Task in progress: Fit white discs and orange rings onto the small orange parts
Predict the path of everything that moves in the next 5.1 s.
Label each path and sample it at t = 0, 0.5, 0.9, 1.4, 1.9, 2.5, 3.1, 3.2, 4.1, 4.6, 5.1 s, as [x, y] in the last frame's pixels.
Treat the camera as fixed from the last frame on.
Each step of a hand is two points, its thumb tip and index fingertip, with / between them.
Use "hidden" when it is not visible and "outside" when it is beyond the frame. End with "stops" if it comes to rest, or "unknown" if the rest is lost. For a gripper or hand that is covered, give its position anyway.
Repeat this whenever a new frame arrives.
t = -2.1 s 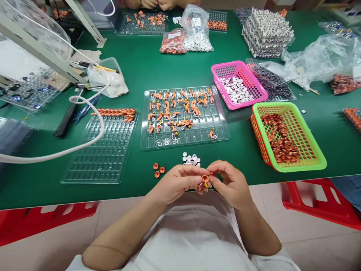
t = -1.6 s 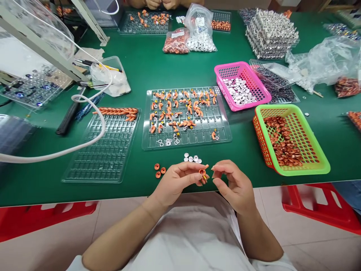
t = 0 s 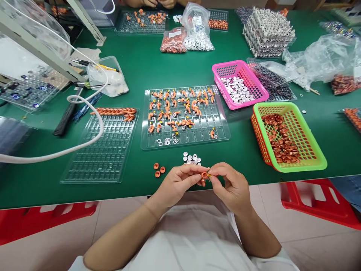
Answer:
small orange earphone part: [204, 177] [205, 177] [204, 175] [201, 175] [201, 173] [202, 172] stops
right hand: [212, 177]/[209, 178] [213, 176]/[209, 175] [210, 178]/[204, 173] [209, 179]/[205, 177] [209, 177]/[207, 176] [210, 177]/[204, 176] [210, 174]/[207, 173] stops

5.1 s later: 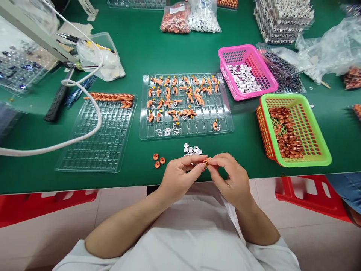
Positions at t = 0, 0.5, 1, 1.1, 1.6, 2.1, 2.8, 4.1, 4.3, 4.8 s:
small orange earphone part: [205, 163] [206, 160] [205, 164] [205, 165] [204, 167] [204, 166] [200, 153] [203, 154] [202, 155] [204, 157]
left hand: [207, 165]/[208, 159] [206, 164]/[208, 157] [205, 167]/[208, 161] [205, 168]/[208, 162] [203, 167]/[207, 163] [206, 164]/[210, 162] [199, 151]/[201, 150] [201, 155]/[201, 152] [201, 156]/[202, 153] [206, 161]/[205, 155]
right hand: [212, 166]/[207, 165] [209, 166]/[208, 165] [207, 166]/[207, 166] [207, 167]/[208, 168] [207, 168]/[206, 171] [210, 166]/[210, 166] [206, 167]/[210, 163] [206, 161]/[206, 160] [208, 162]/[205, 160] [209, 163]/[206, 161]

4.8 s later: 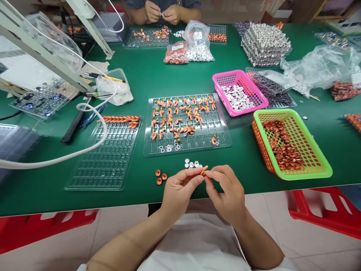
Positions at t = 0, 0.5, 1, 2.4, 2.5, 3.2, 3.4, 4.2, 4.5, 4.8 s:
left hand: [205, 176]/[204, 170] [203, 179]/[202, 173] [205, 178]/[205, 172] [207, 177]/[207, 172] [207, 177]/[208, 171] [205, 180]/[206, 175] [204, 181]/[207, 176] [204, 183]/[206, 178] [204, 185]/[206, 179] [205, 186]/[207, 180]
right hand: [209, 178]/[205, 176] [207, 179]/[205, 180] [208, 176]/[210, 178] [208, 179]/[209, 183] [208, 178]/[209, 182] [209, 179]/[209, 182] [210, 180]/[209, 183] [211, 184]/[208, 183] [211, 184]/[208, 182] [211, 186]/[209, 186]

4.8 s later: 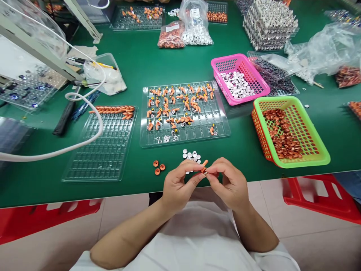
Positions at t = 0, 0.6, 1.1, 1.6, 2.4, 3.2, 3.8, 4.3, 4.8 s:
small orange earphone part: [204, 167] [204, 167] [204, 168] [204, 173] [201, 174] [202, 173] [202, 170] [204, 164] [203, 163]
left hand: [203, 175]/[205, 169] [202, 175]/[205, 170] [202, 176]/[206, 173] [201, 172]/[204, 171] [198, 177]/[204, 176] [201, 172]/[209, 167] [202, 171]/[207, 166] [204, 165]/[206, 161] [204, 163]/[207, 159]
right hand: [209, 175]/[206, 175] [206, 172]/[206, 174] [205, 171]/[209, 169] [204, 174]/[202, 170] [203, 179]/[206, 176] [206, 169]/[207, 170] [207, 171]/[208, 167] [205, 171]/[204, 170] [206, 171]/[203, 166]

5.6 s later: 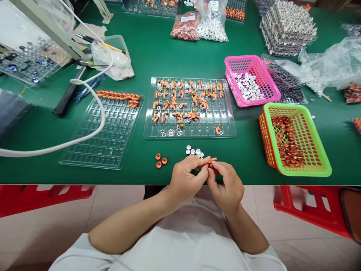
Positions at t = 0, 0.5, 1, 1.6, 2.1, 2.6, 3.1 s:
left hand: [207, 165]/[215, 161] [207, 169]/[219, 160] [208, 171]/[219, 165] [211, 170]/[213, 167] [211, 171]/[211, 168] [212, 172]/[212, 170] [212, 168]/[210, 166]
right hand: [211, 170]/[211, 164] [213, 170]/[212, 163] [214, 171]/[210, 164] [212, 174]/[211, 168] [211, 174]/[211, 171] stops

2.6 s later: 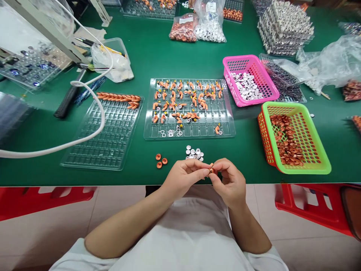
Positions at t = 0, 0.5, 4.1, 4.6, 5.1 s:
small orange earphone part: [211, 169] [209, 167] hidden hidden [217, 154]

